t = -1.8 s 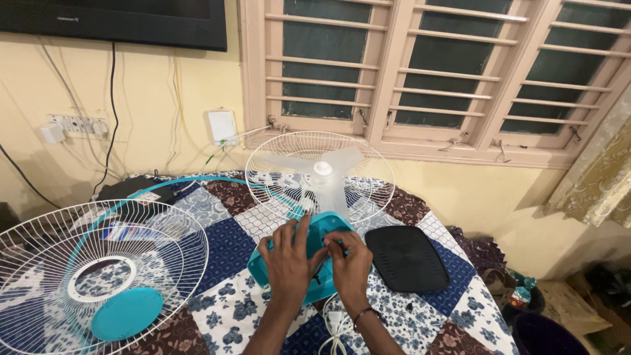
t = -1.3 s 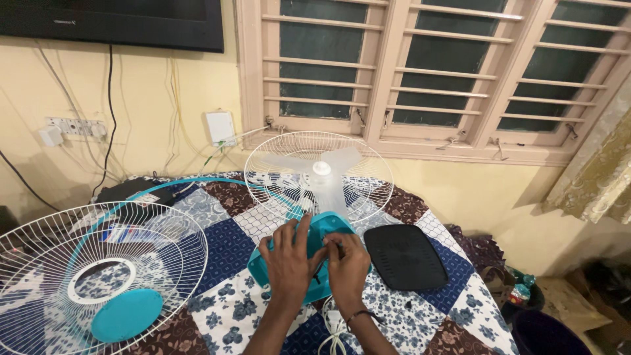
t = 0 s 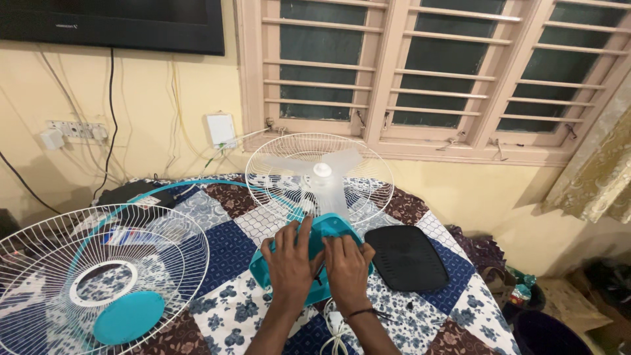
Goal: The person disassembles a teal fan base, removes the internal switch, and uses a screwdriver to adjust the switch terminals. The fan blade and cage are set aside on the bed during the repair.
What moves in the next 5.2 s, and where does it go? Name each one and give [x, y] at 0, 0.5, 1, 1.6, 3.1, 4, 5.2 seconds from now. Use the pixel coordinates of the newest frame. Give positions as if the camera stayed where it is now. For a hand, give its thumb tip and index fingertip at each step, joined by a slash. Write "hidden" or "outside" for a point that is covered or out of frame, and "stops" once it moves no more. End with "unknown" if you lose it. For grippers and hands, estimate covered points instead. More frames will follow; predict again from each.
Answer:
left hand: [326, 247]/[307, 218] [327, 250]/[307, 218] [329, 249]/[307, 219] [326, 252]/[307, 219] [331, 250]/[303, 217] [330, 252]/[305, 219] [302, 303]/[291, 282]
right hand: [325, 242]/[330, 244] [324, 242]/[332, 244] [323, 240]/[329, 241] [320, 245]/[334, 242] [348, 255]/[350, 252] [325, 247]/[327, 243] [398, 306]/[400, 297]

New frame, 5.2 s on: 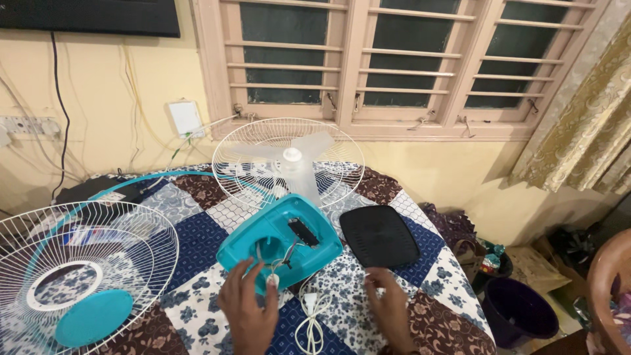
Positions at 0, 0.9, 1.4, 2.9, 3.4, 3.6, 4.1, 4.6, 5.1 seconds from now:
black plastic base cover: [379, 237] [379, 237] [379, 237] [349, 259] [350, 256] [348, 255] [345, 258] [344, 238] [338, 236]
yellow-handled screwdriver: hidden hidden hidden [385, 247] [385, 247] [385, 247] [386, 250] [400, 250] [385, 253]
left hand: [271, 284]/[258, 265] [231, 318]/[229, 308] [279, 306]/[284, 293] [322, 291]/[322, 274] [345, 297]/[343, 277] [351, 286]/[348, 265] [357, 300]/[342, 268] [354, 265]/[357, 253] [347, 265]/[351, 262]
right hand: [366, 279]/[368, 271] [324, 277]/[326, 274] [391, 269]/[403, 249] [369, 297]/[357, 280] [384, 265]/[385, 256] [399, 254]/[401, 243] [395, 257]/[393, 250] [406, 265]/[405, 254] [392, 267]/[392, 254]

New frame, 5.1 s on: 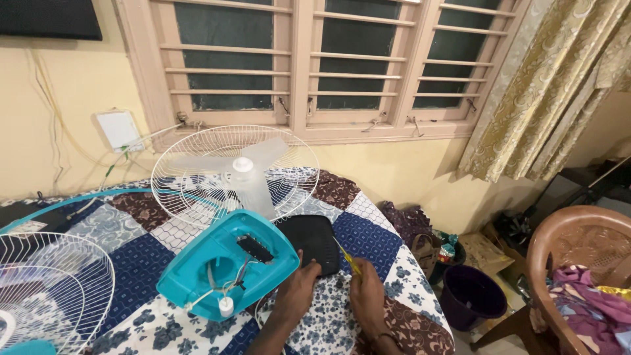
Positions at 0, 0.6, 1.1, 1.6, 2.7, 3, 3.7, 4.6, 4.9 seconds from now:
table fan with teal base: [230, 263] [230, 263] [243, 261] stops
yellow-handled screwdriver: [349, 259] [337, 274] [294, 261] [283, 266] [254, 260] stops
left hand: [313, 275]/[317, 271] [294, 309]/[294, 281] [208, 247]/[210, 232] [250, 247]/[224, 215] [242, 249]/[222, 216] [230, 254]/[223, 214] stops
right hand: [358, 272]/[356, 260] [337, 283]/[338, 273] [293, 270]/[296, 261] [286, 273]/[289, 262] [264, 281]/[259, 255] [261, 282]/[257, 253] [260, 277]/[254, 252] [262, 274]/[258, 253] [266, 262]/[256, 255]

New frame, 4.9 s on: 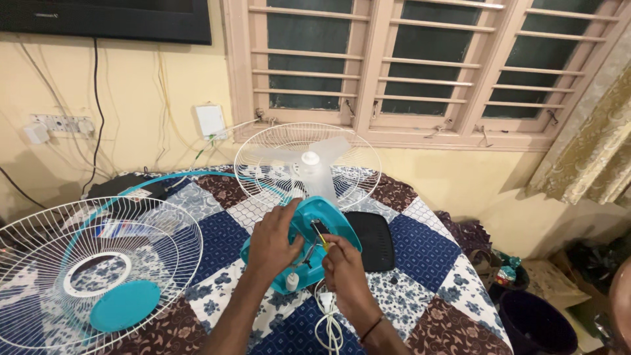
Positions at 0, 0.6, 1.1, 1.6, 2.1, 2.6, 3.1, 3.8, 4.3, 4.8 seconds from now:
yellow-handled screwdriver: [323, 242] [327, 246] [326, 240] [325, 240] [325, 239] [323, 239] [323, 244] [336, 236] [328, 239] [327, 239]
left hand: [299, 236]/[297, 198] [299, 235]/[296, 200] [302, 231]/[287, 193] [309, 232]/[301, 195] [310, 232]/[302, 195] [310, 234]/[303, 196] [309, 233]/[301, 197] [314, 234]/[300, 209] stops
right hand: [330, 246]/[321, 239] [329, 259]/[329, 250] [332, 259]/[328, 238] [330, 257]/[327, 236] [329, 254]/[326, 234] [326, 248]/[325, 237] [330, 247]/[316, 248] [341, 250]/[340, 233] [334, 255]/[331, 239] [334, 254]/[331, 236]

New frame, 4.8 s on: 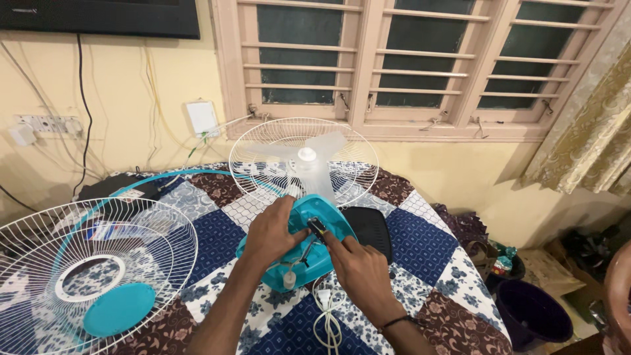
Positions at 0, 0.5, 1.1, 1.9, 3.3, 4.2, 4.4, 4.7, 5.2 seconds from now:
yellow-handled screwdriver: [322, 236] [322, 233] [325, 243] [324, 236] [319, 243] [330, 236] [328, 237] [335, 242] [332, 243]
left hand: [308, 233]/[293, 209] [310, 235]/[296, 206] [309, 232]/[294, 204] [310, 227]/[294, 207] [307, 232]/[292, 207] [316, 248]/[303, 207] [319, 252]/[300, 208] [330, 247]/[304, 216] [320, 237]/[291, 212]
right hand: [330, 252]/[326, 233] [328, 241]/[327, 230] [336, 249]/[325, 248] [329, 250]/[327, 233] [328, 249]/[314, 247] [349, 250]/[328, 228] [339, 249]/[331, 233] [339, 252]/[339, 242] [339, 251]/[338, 242]

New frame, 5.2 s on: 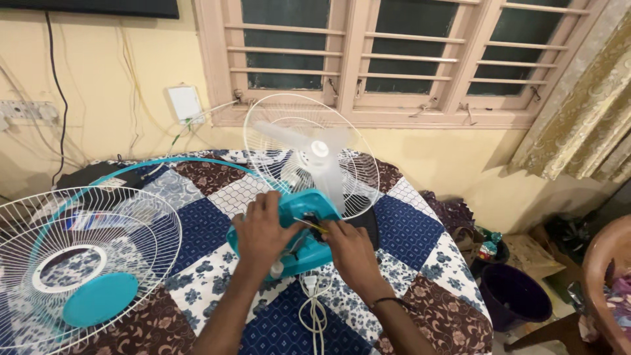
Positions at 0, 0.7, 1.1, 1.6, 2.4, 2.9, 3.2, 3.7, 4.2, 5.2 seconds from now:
table fan with teal base: [290, 235] [283, 229] stops
yellow-handled screwdriver: [318, 229] [315, 226] [323, 218] [316, 220] [292, 216] [290, 215] [290, 218] [291, 218] [291, 218] [314, 217]
left hand: [307, 223]/[277, 198] [287, 216]/[250, 198] [287, 215]/[252, 197] [290, 214]/[270, 176] [284, 213]/[263, 185] [284, 213]/[263, 186] [285, 213]/[263, 188] [286, 212]/[264, 186] [286, 213]/[263, 189] [289, 218]/[263, 186]
right hand: [325, 237]/[324, 228] [315, 233]/[316, 223] [324, 224]/[324, 213] [317, 226]/[315, 209] [295, 232]/[289, 213] [294, 231]/[289, 212] [295, 233]/[291, 215] [294, 233]/[290, 215] [289, 229]/[286, 211] [318, 222]/[317, 221]

